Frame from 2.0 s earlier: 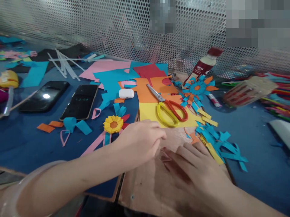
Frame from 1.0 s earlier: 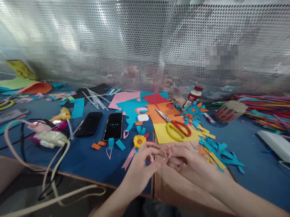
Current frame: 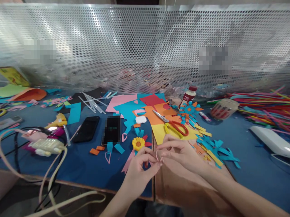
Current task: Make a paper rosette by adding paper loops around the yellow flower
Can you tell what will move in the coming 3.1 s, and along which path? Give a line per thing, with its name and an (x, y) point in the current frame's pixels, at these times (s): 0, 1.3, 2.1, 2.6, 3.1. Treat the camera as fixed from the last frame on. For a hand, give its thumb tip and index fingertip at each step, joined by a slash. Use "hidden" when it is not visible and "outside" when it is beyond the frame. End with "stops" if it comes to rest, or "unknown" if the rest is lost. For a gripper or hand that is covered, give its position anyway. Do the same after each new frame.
right hand: (161, 152)/(156, 150) (173, 138)/(165, 129) (161, 155)/(157, 155) (161, 156)/(157, 159) (164, 152)/(158, 150)

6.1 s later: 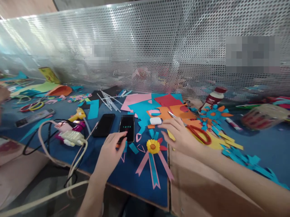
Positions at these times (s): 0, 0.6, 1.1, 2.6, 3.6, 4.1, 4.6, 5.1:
blue paper loop: (134, 148) (134, 148) (134, 148) (134, 148) (134, 148) (137, 144) (140, 141) (141, 145)
left hand: (126, 139)/(128, 134) (152, 159)/(156, 152) (152, 156)/(156, 152) (153, 158)/(156, 151) (137, 141)/(135, 133) (146, 146)/(144, 130) (141, 141)/(144, 135) (141, 144)/(143, 138)
right hand: (162, 132)/(157, 127) (159, 136)/(155, 134) (161, 135)/(157, 135) (142, 138)/(142, 137) (143, 139)/(141, 139) (154, 139)/(138, 141) (157, 146)/(153, 138) (155, 154)/(155, 149)

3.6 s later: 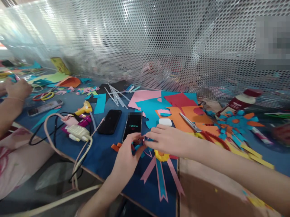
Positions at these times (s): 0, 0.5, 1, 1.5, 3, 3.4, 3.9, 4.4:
blue paper loop: (140, 149) (143, 146) (147, 143) (147, 147) (149, 151) stops
left hand: (144, 145)/(142, 136) (154, 154)/(153, 134) (149, 146)/(152, 140) (149, 149)/(151, 142) (150, 153)/(149, 149) (150, 154)/(149, 149) (151, 154)/(151, 149) (154, 157)/(155, 146)
right hand: (152, 144)/(149, 144) (164, 146)/(146, 147) (167, 154)/(162, 143) (163, 162)/(163, 155) (166, 157)/(164, 158) (167, 157)/(163, 157) (166, 158)/(164, 156) (168, 139)/(162, 137)

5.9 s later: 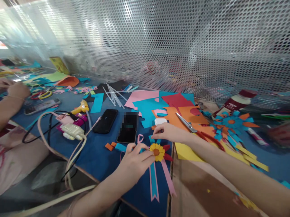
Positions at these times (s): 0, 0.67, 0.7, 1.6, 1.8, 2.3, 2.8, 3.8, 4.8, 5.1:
blue paper loop: hidden (145, 149) (145, 148) (145, 147) (145, 147) (134, 150) (137, 151) (143, 157) stops
left hand: (152, 159)/(156, 158) (145, 149)/(147, 147) (145, 148)/(147, 147) (147, 147)/(151, 146) (145, 148)/(149, 142) (127, 149)/(130, 145) (127, 152)/(133, 145) (140, 157)/(145, 156) (149, 163)/(147, 151) (145, 158)/(145, 152)
right hand: (150, 137)/(155, 140) (160, 161)/(163, 161) (160, 160)/(164, 161) (163, 160)/(163, 163) (162, 161)/(162, 160) (136, 138)/(139, 138) (135, 155)/(136, 149) (161, 161)/(157, 158) stops

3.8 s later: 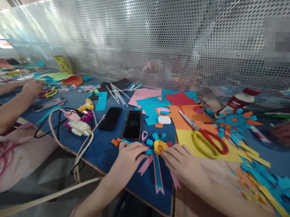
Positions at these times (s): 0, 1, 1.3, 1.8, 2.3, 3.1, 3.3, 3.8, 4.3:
left hand: (146, 152)/(150, 151) (155, 158)/(152, 147) (150, 154)/(150, 148) (150, 152)/(149, 148) (160, 162)/(163, 153) (163, 162)/(165, 153) stops
right hand: (166, 156)/(162, 153) (165, 157)/(162, 155) (166, 157)/(162, 154) (169, 139)/(163, 136) (170, 137)/(162, 139) (167, 135)/(158, 135) (166, 134)/(160, 136) (172, 138)/(166, 137) (172, 141)/(167, 139)

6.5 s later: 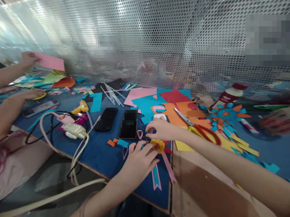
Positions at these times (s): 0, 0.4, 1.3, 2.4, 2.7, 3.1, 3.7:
blue paper loop: (123, 143) (123, 143) hidden (120, 141) (131, 137) (155, 128) (150, 132)
left hand: (158, 158)/(160, 150) (149, 151)/(149, 141) (146, 147)/(149, 145) (88, 139)/(69, 126) (94, 92)/(87, 68) (142, 123)/(146, 123) (137, 131)/(142, 131)
right hand: (148, 134)/(148, 134) (157, 128)/(154, 127) (155, 135)/(154, 138) (118, 147)/(117, 141) (125, 131)/(122, 127) (155, 132)/(152, 125) (151, 134)/(148, 127)

